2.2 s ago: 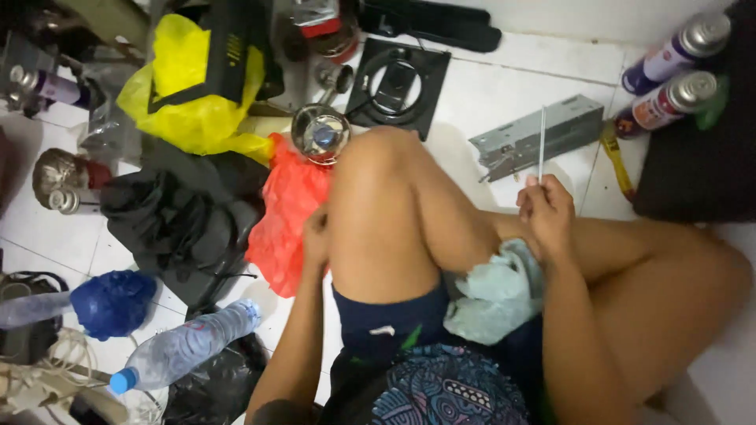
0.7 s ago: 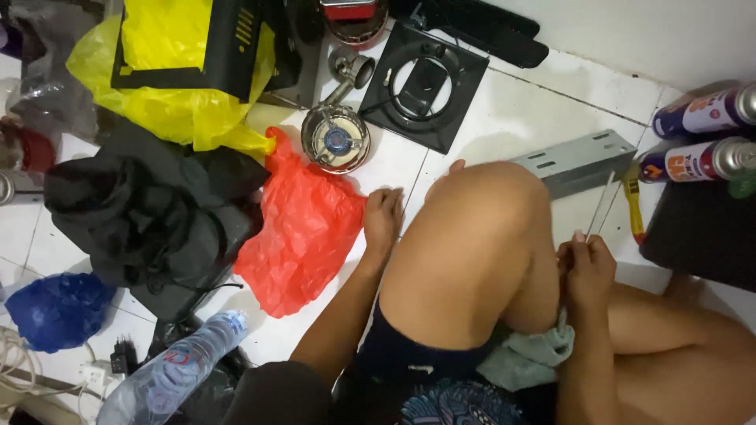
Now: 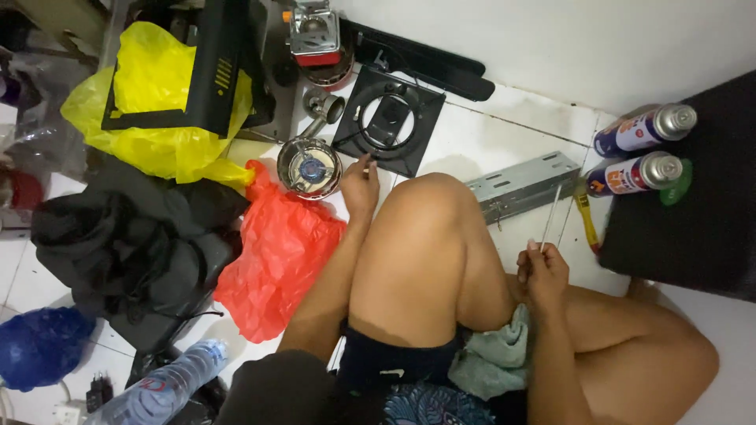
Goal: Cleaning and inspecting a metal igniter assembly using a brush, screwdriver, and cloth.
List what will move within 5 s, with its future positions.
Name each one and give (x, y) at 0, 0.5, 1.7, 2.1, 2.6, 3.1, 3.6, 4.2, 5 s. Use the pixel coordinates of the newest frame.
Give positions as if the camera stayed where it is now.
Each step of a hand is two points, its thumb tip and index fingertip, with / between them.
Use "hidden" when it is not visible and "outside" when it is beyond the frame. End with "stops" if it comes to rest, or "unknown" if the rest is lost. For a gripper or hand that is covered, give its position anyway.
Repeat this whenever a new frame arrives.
silver metal igniter assembly: (521, 187) (521, 187) (524, 208) (514, 206) (523, 206) (530, 203) (532, 198) (531, 194) (538, 166)
red-handled screwdriver: (543, 242) (553, 222) (556, 227) (540, 226) (530, 243) (539, 233) stops
left hand: (374, 165)/(370, 157) (505, 158)/(501, 129) (511, 232)/(484, 203) (506, 226)/(475, 206) (517, 233)/(482, 206) (514, 233)/(489, 202) (520, 229)/(492, 198) (519, 227)/(489, 196) (522, 192)/(496, 177)
right hand: (534, 242)/(529, 253) (552, 231)/(546, 232) (561, 233)/(552, 236) (542, 232)/(537, 234) (537, 238)/(537, 246) (505, 248)/(507, 243) (516, 241)/(517, 235) (508, 241)/(513, 237) (567, 235)/(560, 227)

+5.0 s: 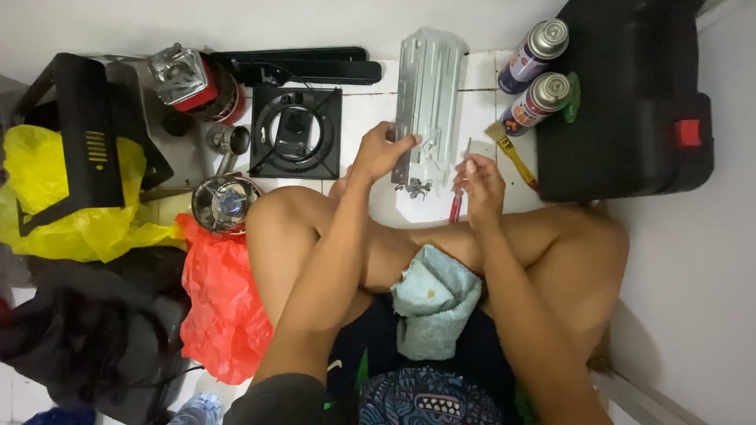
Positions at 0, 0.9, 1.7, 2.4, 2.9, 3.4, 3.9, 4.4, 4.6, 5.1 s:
silver metal igniter assembly: (428, 109) (404, 114) (386, 111) (376, 141) (380, 216) (400, 244) (384, 246) (384, 183) (374, 167) (384, 146)
left hand: (416, 138)/(397, 132) (367, 100)/(367, 91) (324, 88)/(351, 82) (304, 113)/(337, 103) (299, 194)/(332, 164) (324, 222)/(347, 180) (292, 235)/(331, 175) (312, 155)/(338, 138) (311, 127)/(336, 120) (337, 113)/(353, 116)
right hand: (472, 162)/(468, 157) (430, 183)/(435, 181) (513, 166)/(490, 188) (453, 198)/(451, 191) (456, 218)/(452, 206) (469, 220)/(465, 223) (488, 272)/(508, 261) (447, 270)/(472, 259) (438, 246)/(456, 243) (507, 169)/(526, 147)

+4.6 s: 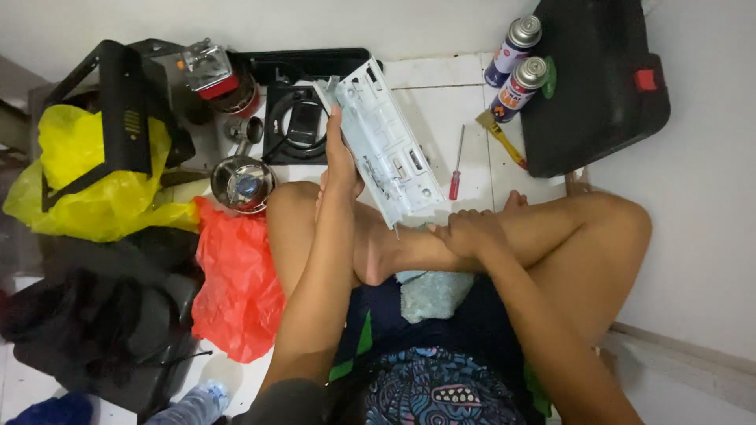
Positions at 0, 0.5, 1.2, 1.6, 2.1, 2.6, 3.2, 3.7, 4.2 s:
silver metal igniter assembly: (382, 142) (389, 132) (410, 145) (409, 150) (408, 158) stops
yellow paintbrush: (502, 139) (496, 145) (435, 150) (444, 111) (437, 118) (447, 97) (424, 97) (433, 92) (441, 96)
left hand: (332, 97)/(350, 104) (350, 99)/(362, 109) (397, 103)/(388, 118) (400, 115)/(397, 119) (399, 125)/(400, 122) (398, 122)/(404, 121) (388, 123)/(402, 125) (393, 121)/(404, 121) (406, 128)/(402, 122)
right hand: (436, 224)/(452, 226) (497, 167)/(513, 148) (460, 156)/(454, 154) (454, 131)/(455, 122) (451, 123)/(451, 120) (460, 106)/(470, 96) (427, 106)/(428, 100) (442, 106)/(442, 98) (449, 101)/(450, 107)

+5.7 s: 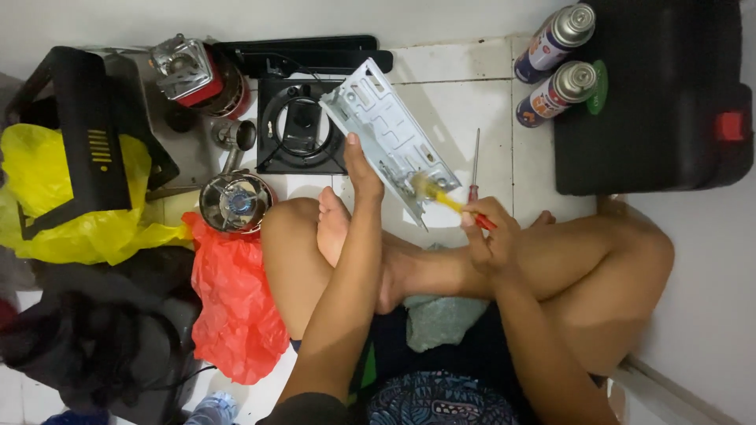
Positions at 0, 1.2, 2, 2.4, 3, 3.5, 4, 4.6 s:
silver metal igniter assembly: (389, 136) (372, 134) (380, 140) (401, 153) (413, 163) (405, 160) (396, 150) (383, 150)
yellow paintbrush: (450, 203) (461, 201) (456, 197) (450, 196) (447, 190) (500, 173) (500, 139) (500, 139)
pale green cloth: (443, 321) (443, 321) (443, 321) (443, 321) (443, 321) (443, 321) (443, 321) (484, 272)
left hand: (350, 139)/(360, 122) (334, 138)/(324, 121) (356, 137)/(342, 116) (381, 133)/(367, 119) (391, 137)/(386, 123) (377, 135)/(376, 121) (359, 128)/(361, 120) (344, 134)/(359, 122)
right hand: (468, 212)/(463, 212) (470, 212)/(467, 207) (469, 212)/(465, 208) (461, 214)/(458, 208) (462, 213)/(460, 208) (526, 187)/(522, 181) (461, 253)/(459, 241) (530, 242)/(532, 227)

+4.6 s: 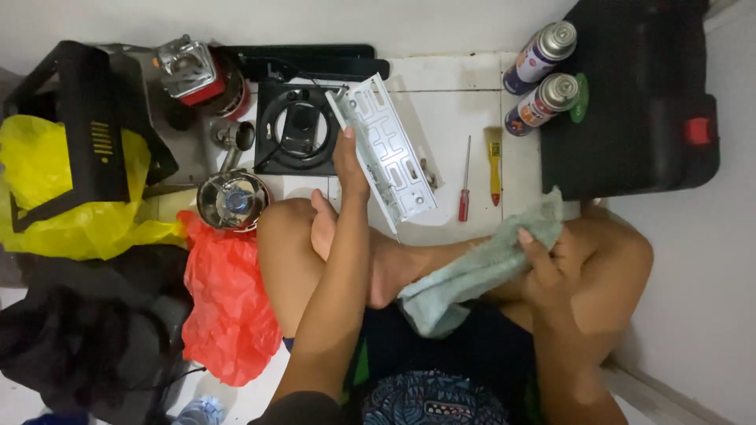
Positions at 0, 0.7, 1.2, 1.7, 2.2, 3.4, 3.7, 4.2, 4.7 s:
silver metal igniter assembly: (384, 150) (407, 167) (421, 181) (422, 189) stops
pale green cloth: (487, 264) (550, 163) (515, 188) (500, 188) (496, 191) (488, 190) (492, 188) (490, 192) (488, 193)
left hand: (347, 133)/(361, 122) (374, 140)/(389, 135) (414, 148)/(413, 133) (426, 172)/(420, 139) (423, 173)/(420, 139) (418, 160)/(424, 137) (419, 159)/(426, 137) (419, 156)/(424, 135) (425, 163)/(420, 137)
right hand: (528, 239)/(529, 224) (607, 128)/(631, 98) (480, 155)/(475, 135) (438, 178)/(442, 145) (434, 167)/(445, 128) (422, 155)/(431, 134) (433, 147)/(438, 126) (421, 157)/(426, 132) (422, 155)/(434, 118)

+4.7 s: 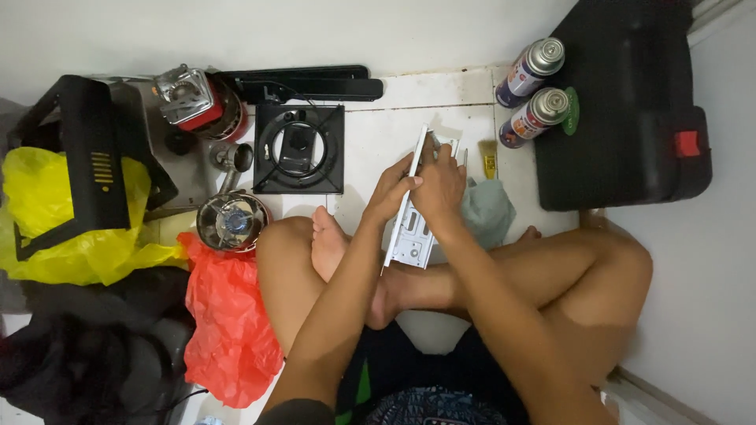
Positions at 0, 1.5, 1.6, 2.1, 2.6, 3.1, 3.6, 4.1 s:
silver metal igniter assembly: (415, 203) (414, 190) (415, 190) (410, 182) (397, 172) (396, 169) (379, 164) (393, 166)
pale green cloth: (483, 210) (481, 211) (460, 197) (464, 218) (468, 227) (469, 224) (471, 223) (476, 217)
left hand: (420, 181)/(415, 155) (399, 170)/(408, 153) (400, 170)/(408, 150) (394, 169)/(394, 142) (372, 161)/(370, 139) (378, 165)/(373, 136) (353, 164)/(341, 142) (378, 159)/(362, 135)
right hand: (418, 173)/(428, 136) (419, 202)/(412, 187) (448, 186)/(439, 171) (399, 240)/(408, 238) (407, 262)/(406, 249) (410, 240)/(408, 221) (423, 247)/(418, 240) (443, 218)/(438, 187)

